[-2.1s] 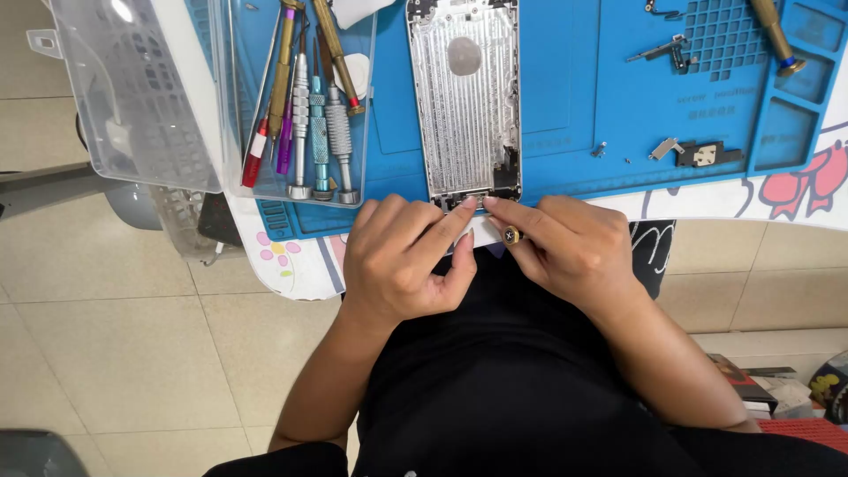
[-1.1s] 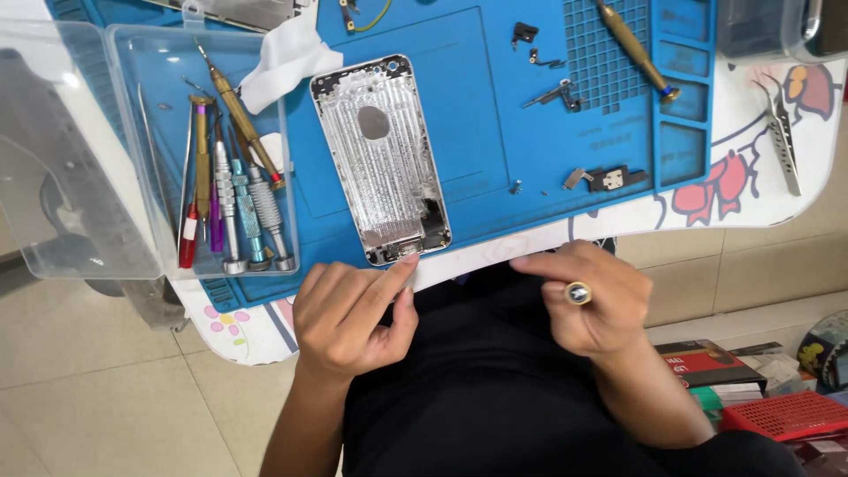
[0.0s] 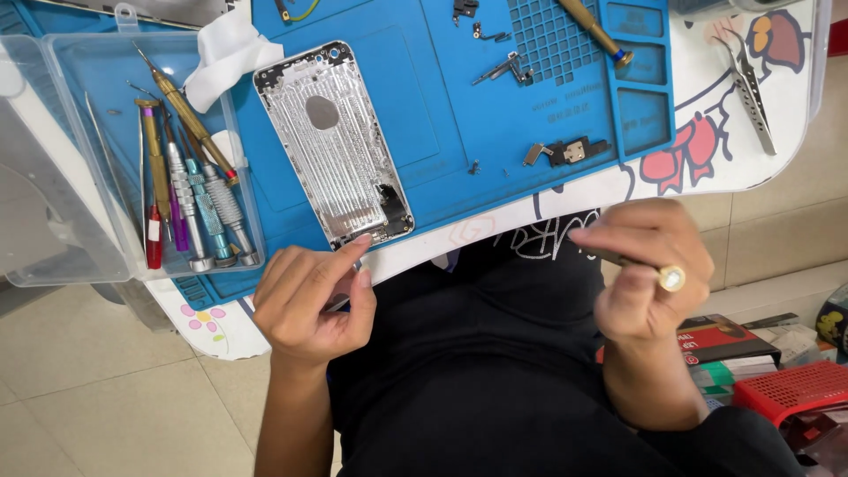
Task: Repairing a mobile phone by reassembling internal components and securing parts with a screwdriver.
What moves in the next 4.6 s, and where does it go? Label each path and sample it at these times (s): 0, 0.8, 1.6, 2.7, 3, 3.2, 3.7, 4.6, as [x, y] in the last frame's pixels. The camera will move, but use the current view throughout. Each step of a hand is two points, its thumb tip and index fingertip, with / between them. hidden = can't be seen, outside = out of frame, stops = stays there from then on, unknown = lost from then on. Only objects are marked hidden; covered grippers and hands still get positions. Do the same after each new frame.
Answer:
gold precision screwdriver with black band: [636, 265] [576, 226] [468, 252] [429, 231] [436, 234] [445, 230] [455, 233] [464, 236]
left hand: [358, 264]/[360, 237] [357, 271]/[357, 245] [378, 313]/[382, 293] outside unknown
right hand: [638, 264]/[586, 230] [575, 231]/[563, 202] [470, 257]/[461, 238] [425, 240]/[419, 217] [431, 242]/[425, 218] [443, 239]/[436, 215] [456, 237]/[448, 221] [474, 237]/[458, 221]

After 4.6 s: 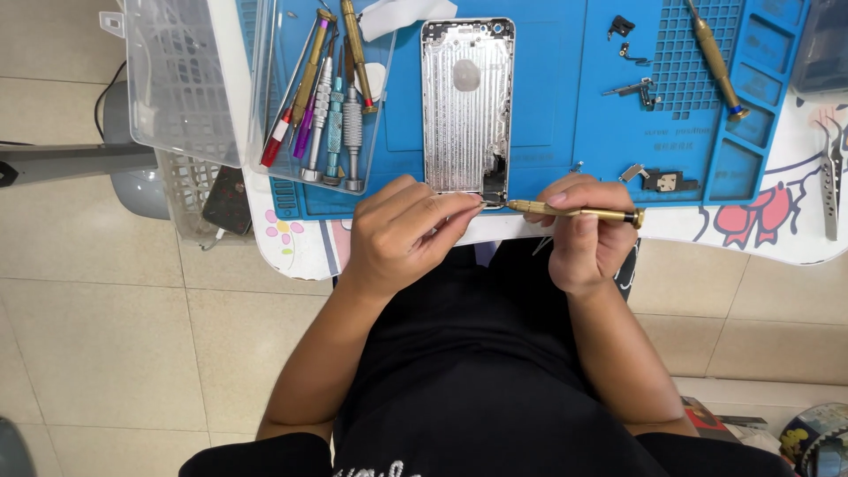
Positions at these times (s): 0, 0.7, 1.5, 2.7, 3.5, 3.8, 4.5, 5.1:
left hand: [475, 203]/[471, 197] [483, 206]/[478, 194] [488, 209]/[482, 198] [488, 212]/[472, 203] stops

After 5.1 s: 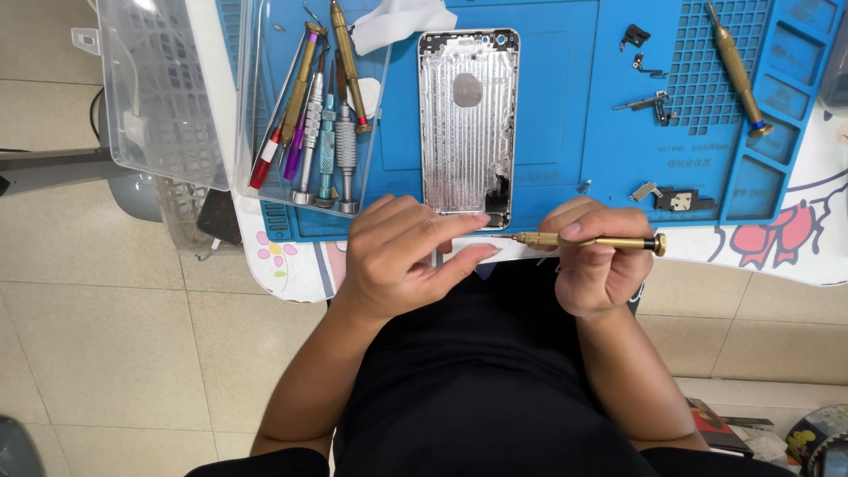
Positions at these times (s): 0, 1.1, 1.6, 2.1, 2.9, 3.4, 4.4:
gold precision screwdriver with black band: [583, 241] [562, 246] [557, 248] [552, 253] [559, 252] [563, 235] [551, 238]
left hand: [492, 245]/[480, 224] [474, 248]/[470, 220] [470, 243]/[466, 216] stops
right hand: [600, 247]/[580, 227] [553, 244]/[548, 230] [543, 251]/[544, 231] [537, 257]/[539, 236] [543, 259]/[552, 234] [543, 248]/[562, 213] [528, 249]/[551, 217]

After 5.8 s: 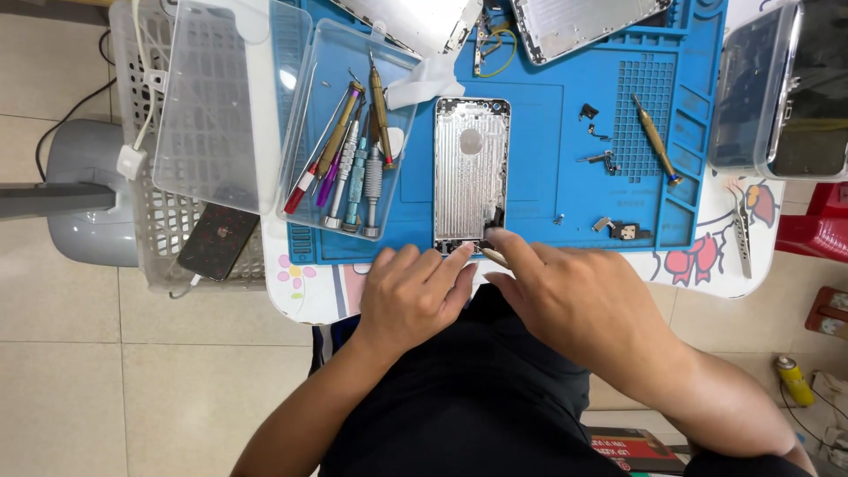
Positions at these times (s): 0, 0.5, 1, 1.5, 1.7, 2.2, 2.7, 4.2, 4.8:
gold precision screwdriver with black band: [497, 257] [548, 257] [595, 256] [638, 256] [652, 268] [643, 263] [623, 264] [627, 269] [581, 283]
left hand: [470, 267]/[467, 245] [471, 267]/[471, 245] [465, 266]/[469, 249] [470, 284]/[475, 271] [471, 291]/[486, 278] [471, 294]/[479, 282] [482, 294]/[488, 279] [485, 276]/[486, 270] [496, 304]/[472, 292]
right hand: [501, 278]/[524, 269] [504, 289]/[499, 251] [513, 279]/[525, 274] [631, 250]/[637, 249] [670, 283]/[654, 262] [670, 267]/[646, 256] [638, 268]/[620, 258] [653, 277]/[630, 265] [615, 285]/[588, 276]

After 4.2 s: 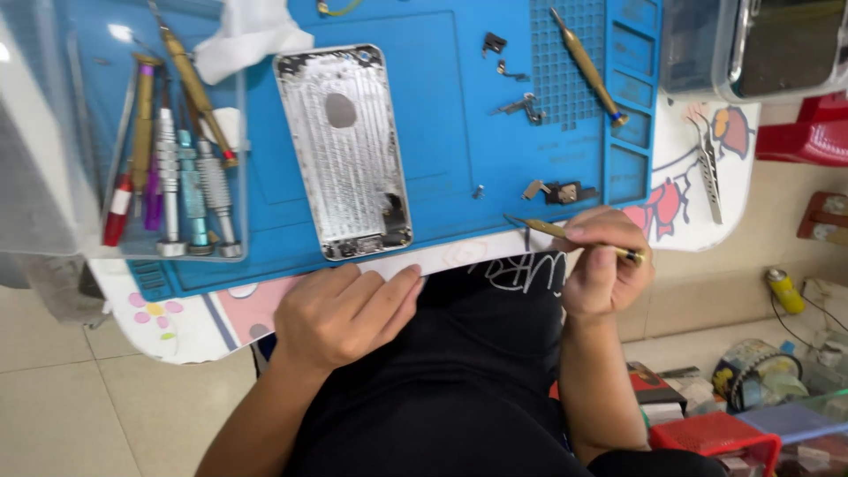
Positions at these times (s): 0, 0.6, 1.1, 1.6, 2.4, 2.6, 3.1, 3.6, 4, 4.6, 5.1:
gold precision screwdriver with black band: [579, 238] [515, 271] [501, 255] [488, 260] [497, 254] [508, 251] [490, 259] stops
left hand: [409, 273]/[407, 268] [418, 309]/[383, 304] [413, 284]/[391, 262] [405, 275]/[395, 267] [407, 280]/[399, 273] [407, 281]/[398, 277] stops
right hand: [606, 247]/[584, 231] [553, 270]/[525, 260] [535, 255]/[508, 246] [517, 256]/[494, 247] [529, 249]/[505, 243] [541, 246]/[514, 240] [518, 250]/[495, 247] [514, 248]/[490, 244] stops

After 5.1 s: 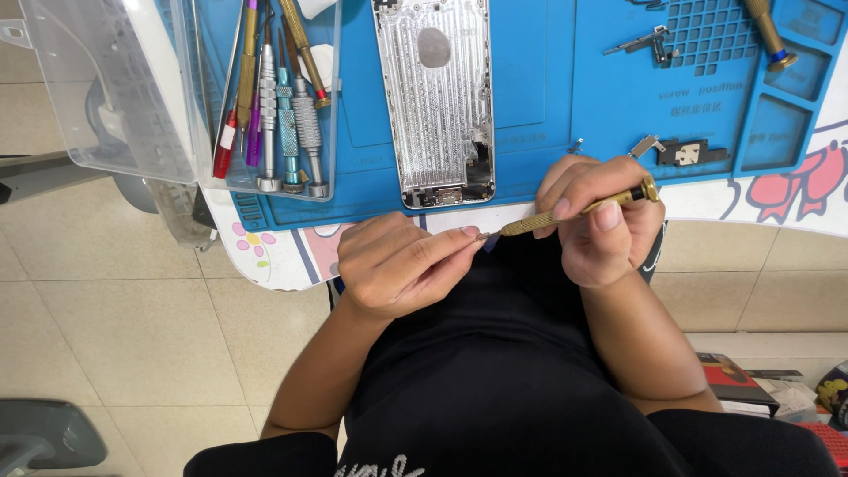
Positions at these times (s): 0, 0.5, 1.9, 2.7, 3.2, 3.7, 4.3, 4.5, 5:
gold precision screwdriver with black band: [572, 212] [584, 194] [561, 190] [516, 215] [504, 207] [497, 208] [489, 213] [484, 208] [464, 244]
left hand: [480, 236]/[469, 232] [458, 254]/[445, 221] [439, 261]/[405, 214] [439, 230]/[414, 194] [439, 225]/[418, 190] [440, 224]/[419, 191] [442, 226]/[422, 190] [446, 228]/[423, 194] [442, 234]/[418, 197]
right hand: [608, 205]/[575, 204] [622, 185]/[590, 182] [564, 190]/[564, 175] [511, 228]/[504, 195] [485, 222]/[490, 191] [474, 219]/[483, 192] [457, 212]/[469, 195] [447, 204]/[453, 198] [443, 244]/[426, 229]

